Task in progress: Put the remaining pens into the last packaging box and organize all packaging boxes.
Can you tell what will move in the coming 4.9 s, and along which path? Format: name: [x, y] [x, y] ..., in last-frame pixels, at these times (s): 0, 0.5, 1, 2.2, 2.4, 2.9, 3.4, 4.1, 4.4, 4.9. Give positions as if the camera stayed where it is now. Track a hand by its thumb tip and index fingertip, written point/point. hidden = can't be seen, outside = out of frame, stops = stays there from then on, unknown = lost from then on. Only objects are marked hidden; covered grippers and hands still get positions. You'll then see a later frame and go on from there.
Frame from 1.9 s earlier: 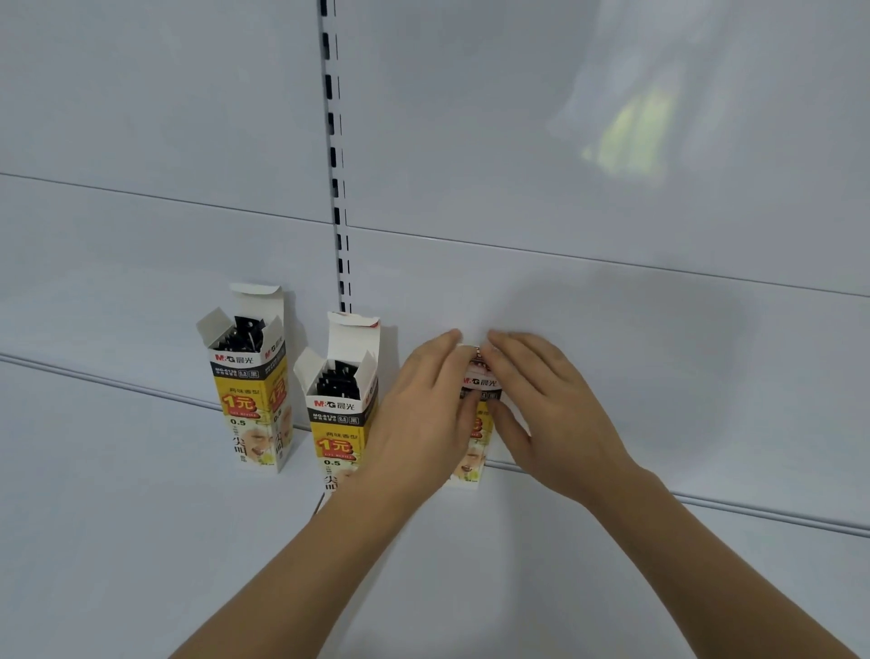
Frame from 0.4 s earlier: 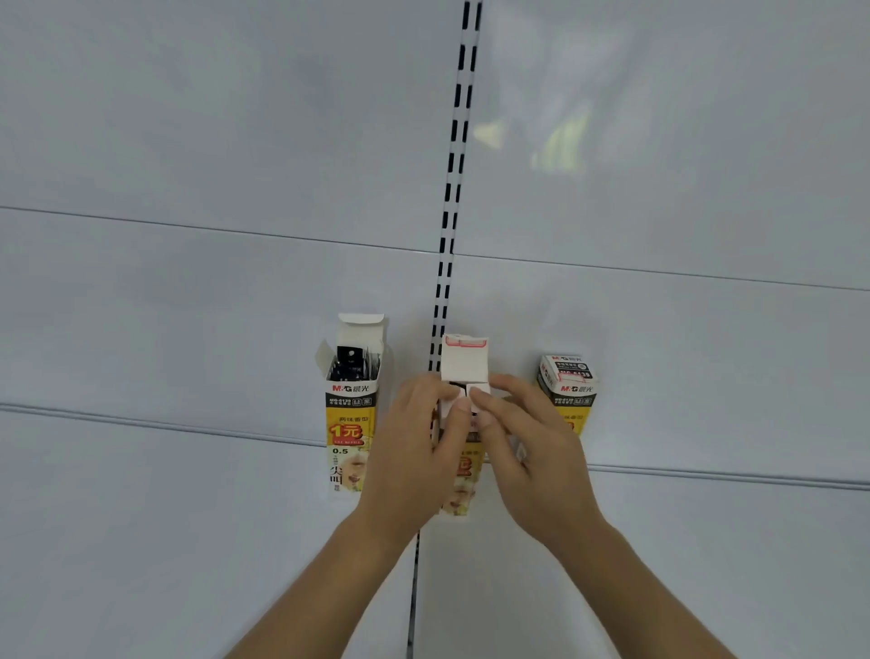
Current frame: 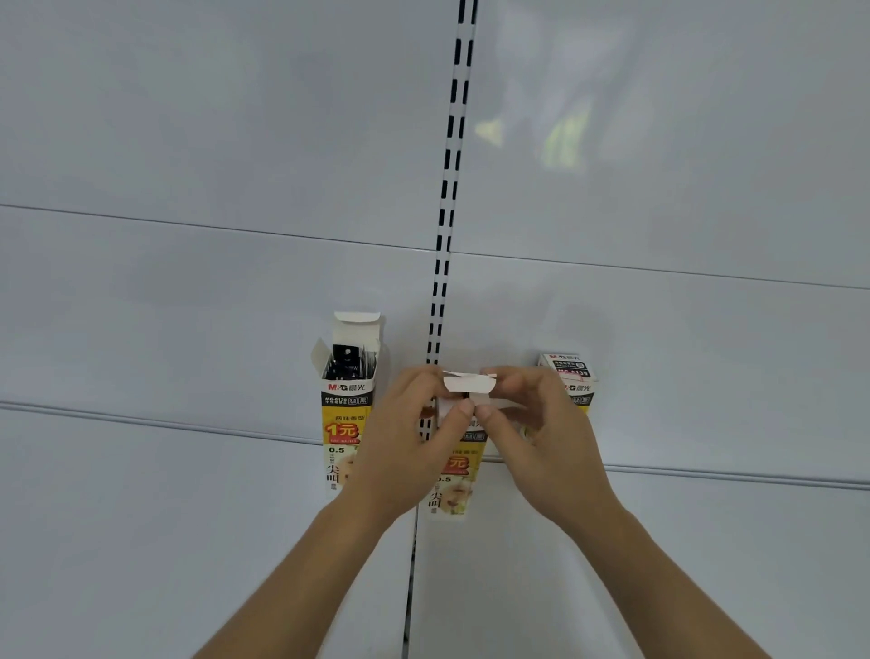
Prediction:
yellow and white pen box: [459, 450] [456, 448] [456, 447] [462, 446] [474, 431] [487, 419] [494, 417] [501, 419] [486, 423] [486, 423]
left hand: [463, 403]/[465, 390] [441, 393]/[434, 384] [438, 392]/[444, 376] [457, 412]/[461, 384] [473, 396]/[475, 369] [482, 388]/[483, 362] [488, 402]/[485, 360] [487, 399]/[478, 347] [411, 371]/[389, 320] [336, 367]/[328, 333]
right hand: [481, 409]/[492, 390] [488, 401]/[471, 385] [488, 394]/[478, 388] [482, 419]/[475, 379] [496, 402]/[491, 368] [517, 386]/[505, 358] [516, 391]/[504, 360] [526, 392]/[524, 347] [472, 407]/[473, 365] [374, 384]/[378, 340]

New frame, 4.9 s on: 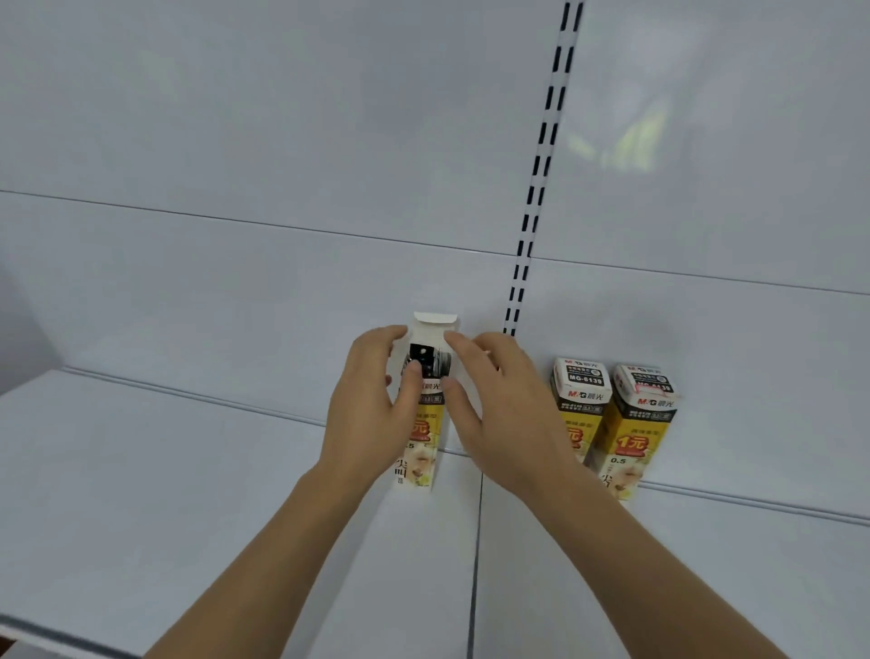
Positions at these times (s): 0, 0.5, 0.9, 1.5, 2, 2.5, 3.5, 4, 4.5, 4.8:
left hand: [412, 365]/[406, 332] [416, 370]/[431, 364] [420, 368]/[429, 366] [418, 366]/[426, 369] [420, 367]/[421, 367] [421, 365]/[427, 354] [405, 367]/[423, 350] [402, 367]/[422, 354] [422, 377]/[392, 335] [421, 385]/[426, 355]
right hand: [449, 383]/[453, 341] [435, 398]/[436, 368] [437, 404]/[441, 378] [454, 389]/[437, 367] [458, 376]/[443, 351] [451, 384]/[447, 358] [423, 369]/[415, 388] [440, 418]/[413, 378] [439, 382]/[451, 327] [440, 397]/[446, 363]

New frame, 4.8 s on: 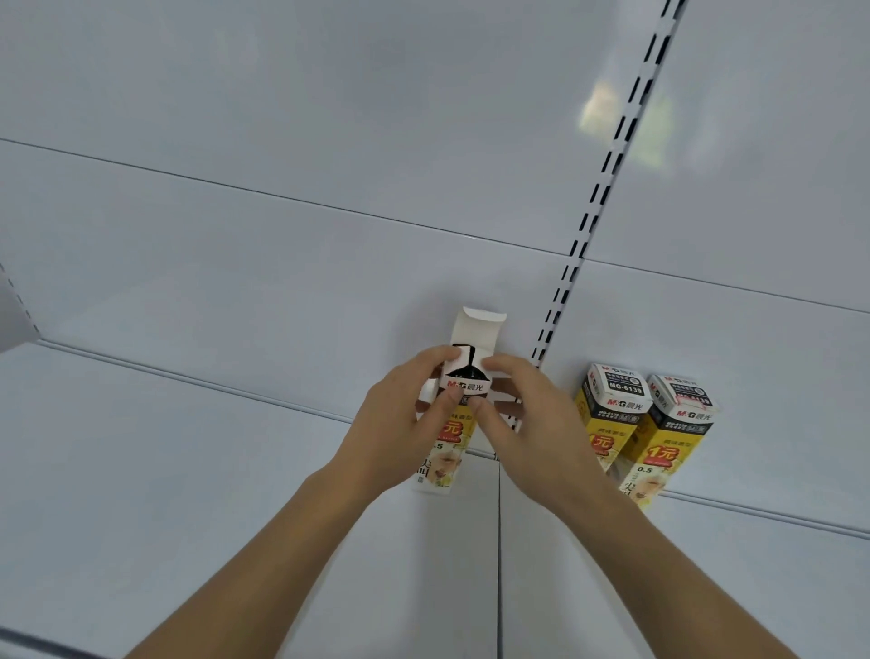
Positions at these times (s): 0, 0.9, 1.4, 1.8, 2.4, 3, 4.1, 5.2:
yellow and white pen box: [454, 421] [495, 450] [493, 451] [495, 447] [495, 449] [496, 448] [530, 429] [558, 427]
left hand: [455, 385]/[459, 353] [505, 419]/[511, 374] [499, 393]/[506, 380] [488, 382]/[487, 368] [484, 381]/[504, 381] [491, 386]/[503, 393] [535, 395]/[540, 359] [553, 435]/[543, 355]
right hand: [475, 398]/[481, 362] [520, 414]/[520, 376] [524, 406]/[516, 389] [535, 395]/[522, 378] [537, 389]/[517, 395] [540, 397]/[524, 399] [556, 401]/[554, 362] [663, 416]/[682, 358]

